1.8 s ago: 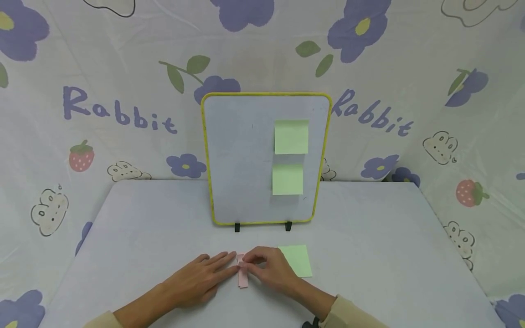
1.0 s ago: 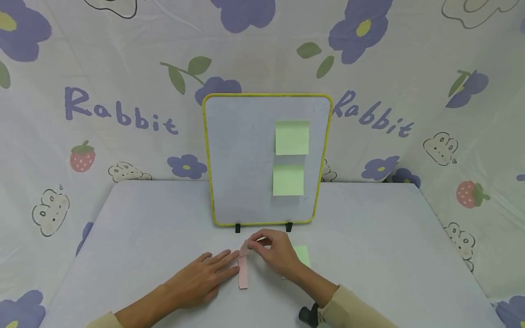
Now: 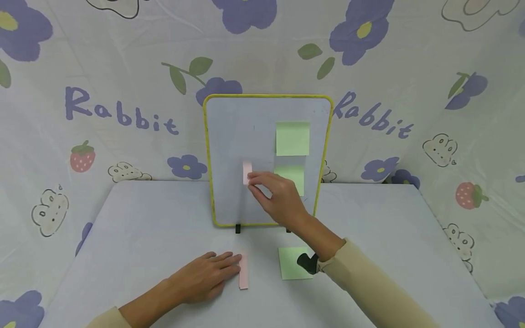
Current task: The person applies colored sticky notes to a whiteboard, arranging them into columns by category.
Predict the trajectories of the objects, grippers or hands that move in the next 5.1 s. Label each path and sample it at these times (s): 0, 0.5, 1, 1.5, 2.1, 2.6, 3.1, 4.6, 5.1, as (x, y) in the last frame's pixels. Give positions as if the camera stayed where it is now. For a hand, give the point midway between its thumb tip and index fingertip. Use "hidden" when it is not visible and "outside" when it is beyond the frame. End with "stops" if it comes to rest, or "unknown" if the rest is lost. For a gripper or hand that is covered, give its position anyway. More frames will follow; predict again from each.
narrow pink sticky note: (247, 173) (250, 147) (250, 139) stops
left hand: (241, 264) (241, 264) (243, 263) (246, 250) (248, 154) (252, 148) (250, 147) (251, 150) (251, 153)
right hand: (255, 185) (257, 161) (257, 154) (258, 153) (258, 152) (258, 151) (259, 143) (261, 151) (262, 155)

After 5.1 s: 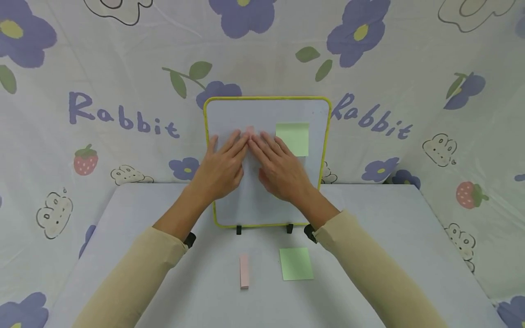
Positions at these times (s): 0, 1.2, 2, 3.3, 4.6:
narrow pink sticky note: (244, 272) (244, 272) (244, 272) (245, 262) (254, 175)
left hand: (251, 155) (243, 247) (242, 260) stops
right hand: (261, 157) (260, 252) (252, 268) (254, 259) (260, 187)

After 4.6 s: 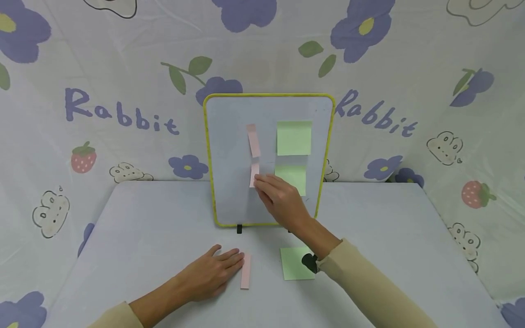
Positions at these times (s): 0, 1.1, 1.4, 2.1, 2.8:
left hand: (244, 261) (246, 258) (248, 228) (255, 180) (254, 182)

